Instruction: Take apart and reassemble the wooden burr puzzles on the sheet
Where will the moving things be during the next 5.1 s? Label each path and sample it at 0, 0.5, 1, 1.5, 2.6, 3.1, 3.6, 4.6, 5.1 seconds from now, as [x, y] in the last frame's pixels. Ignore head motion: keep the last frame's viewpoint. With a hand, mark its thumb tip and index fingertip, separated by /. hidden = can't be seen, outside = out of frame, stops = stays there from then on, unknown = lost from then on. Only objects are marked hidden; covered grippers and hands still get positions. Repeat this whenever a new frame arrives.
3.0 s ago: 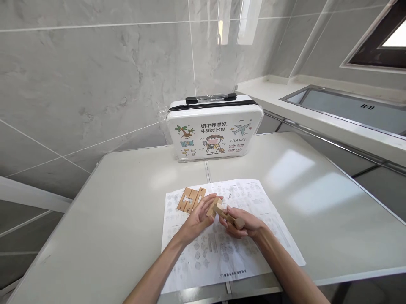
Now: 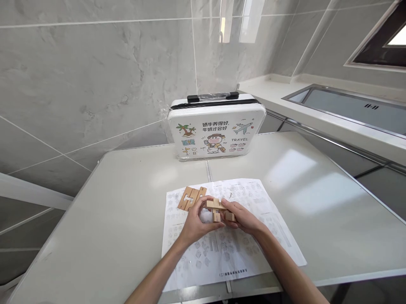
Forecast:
chunky wooden burr puzzle: [215, 209] [215, 209] [215, 209] [214, 209] [200, 195] [202, 196] [207, 200] [211, 204] [207, 199]
notched wooden puzzle bar: [228, 215] [228, 216] [228, 216] [228, 216] [227, 198] [217, 198] [216, 204] stops
left hand: [225, 226]/[214, 200] [225, 227]/[214, 200] [225, 226]/[214, 199] [226, 225]/[214, 199] [209, 202]/[198, 189] [213, 206]/[198, 189] [217, 211]/[204, 192] [220, 216]/[209, 196] [217, 210]/[205, 193]
right hand: [221, 199]/[225, 221] [220, 200]/[224, 220] [221, 199]/[224, 218] [220, 198]/[222, 218] [228, 192]/[220, 194] [221, 203]/[224, 210] [218, 200]/[225, 213] [220, 203]/[227, 213] [221, 203]/[224, 212]

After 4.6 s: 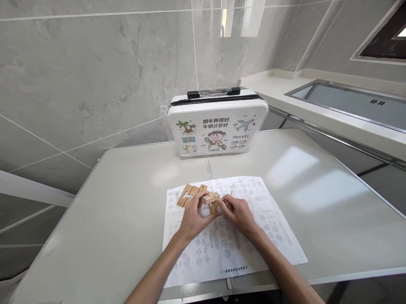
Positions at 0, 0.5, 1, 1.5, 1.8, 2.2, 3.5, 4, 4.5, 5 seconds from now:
chunky wooden burr puzzle: [211, 202] [207, 197] [204, 195] [207, 196] [212, 200] [213, 203] [211, 202] [213, 204] [227, 184] [253, 178]
flat slotted wooden piece: [203, 188] [203, 188] [203, 188] [203, 188] [203, 188] [203, 188] [203, 188] [203, 188] [200, 197] [201, 196]
left hand: [220, 213]/[210, 193] [218, 208]/[205, 191] [215, 204]/[203, 189] [217, 207]/[204, 189] [220, 213]/[209, 192] [221, 215]/[213, 195] [219, 217]/[210, 192] [222, 222]/[215, 195] [209, 201]/[203, 187] [204, 199]/[196, 185]
right hand: [220, 201]/[227, 211] [221, 201]/[224, 210] [217, 208]/[218, 214] [225, 198]/[223, 205] [222, 200]/[221, 206] [221, 201]/[221, 208] [218, 201]/[223, 213] [219, 204]/[227, 221] [233, 186]/[232, 201] [252, 179]/[251, 184]

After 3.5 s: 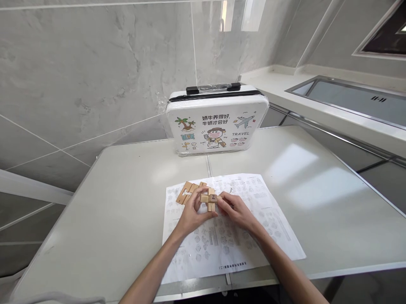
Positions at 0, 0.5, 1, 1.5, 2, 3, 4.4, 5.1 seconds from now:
chunky wooden burr puzzle: [211, 199] [213, 202] [226, 181] [252, 176] stops
flat C-notched wooden piece: [183, 193] [183, 193] [183, 193] [188, 190] [192, 188] [191, 190] [195, 190] [192, 194]
flat notched wooden piece: [192, 191] [192, 191] [193, 191] [194, 191] [198, 193] [199, 199] [199, 199] [215, 203]
flat slotted wooden piece: [202, 186] [202, 186] [199, 194] [200, 193] [205, 195] [205, 198] [211, 200] [227, 185]
left hand: [218, 215]/[209, 190] [221, 219]/[214, 192] [208, 199]/[202, 185] [203, 196]/[195, 183] [201, 194]/[197, 183] [192, 189]/[189, 196] [195, 191]/[193, 195] [209, 200]/[210, 207]
right hand: [217, 199]/[222, 211] [218, 201]/[226, 218] [233, 184]/[231, 198] [251, 176]/[250, 182] [256, 177]/[257, 179] [219, 197]/[219, 192] [212, 209]/[211, 188] [233, 193]/[227, 180]

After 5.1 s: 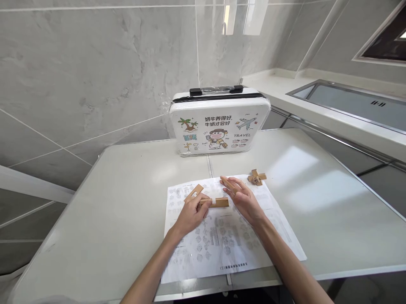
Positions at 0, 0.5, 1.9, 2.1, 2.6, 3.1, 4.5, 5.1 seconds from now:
flat notched wooden piece: [218, 203] [215, 195] [220, 202] [221, 202] [222, 201] [222, 202] [212, 194] [217, 185]
flat slotted wooden piece: [229, 185] [226, 192] [215, 203] [217, 203] [220, 204] [222, 203] [219, 194] [223, 187]
left hand: [211, 200]/[212, 207] [208, 194]/[208, 203] [211, 198]/[210, 208] [213, 198]/[213, 208] [215, 199]/[214, 209] [214, 199]/[214, 208] [198, 191]/[202, 195] [197, 191]/[192, 196]
right hand: [235, 193]/[229, 180] [235, 205]/[226, 183] [220, 213]/[215, 190] [217, 223]/[215, 188] [220, 220]/[214, 188] [222, 221]/[216, 187] [224, 193]/[223, 197] [228, 188]/[225, 190]

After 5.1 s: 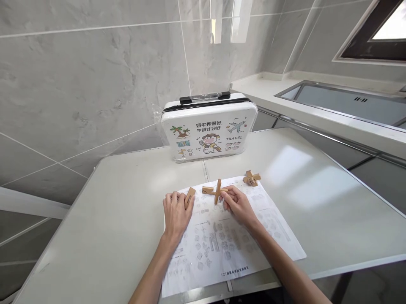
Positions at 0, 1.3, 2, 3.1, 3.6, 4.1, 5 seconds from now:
flat C-notched wooden piece: [190, 196] [203, 200] [207, 196] [208, 199] [212, 194] [210, 196] [206, 199]
flat notched wooden piece: [211, 191] [212, 200] [201, 197] [201, 200] [205, 198] [203, 199] [199, 200]
flat slotted wooden piece: [218, 192] [205, 197] [207, 196] [208, 200] [214, 197] [211, 197] [207, 196]
left hand: [193, 197]/[188, 203] [200, 198]/[205, 191] [202, 199]/[194, 194] [205, 203]/[197, 198] [210, 205]/[211, 201] [212, 207]/[218, 214] [211, 208]/[201, 189]
right hand: [222, 192]/[221, 195] [213, 204]/[209, 203] [213, 202]/[213, 204] [214, 203]/[217, 206] [218, 200]/[221, 201] [216, 201]/[220, 205] [215, 203]/[220, 207]

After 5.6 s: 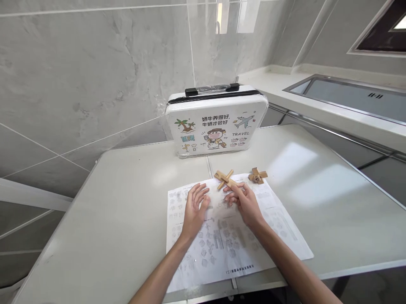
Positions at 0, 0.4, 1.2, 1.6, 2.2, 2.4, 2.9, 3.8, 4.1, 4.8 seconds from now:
flat C-notched wooden piece: [225, 179] [240, 174] [234, 169] stops
flat notched wooden piece: [221, 177] [238, 170] [231, 168] stops
flat slotted wooden piece: [225, 180] [241, 174] [236, 171] stops
left hand: [208, 196]/[202, 184] [208, 195]/[206, 192] [210, 196]/[210, 194] [218, 203]/[215, 216] [223, 208]/[217, 221] stops
right hand: [232, 184]/[236, 190] [242, 179]/[248, 185] [236, 183]/[244, 188] [222, 193]/[228, 198] stops

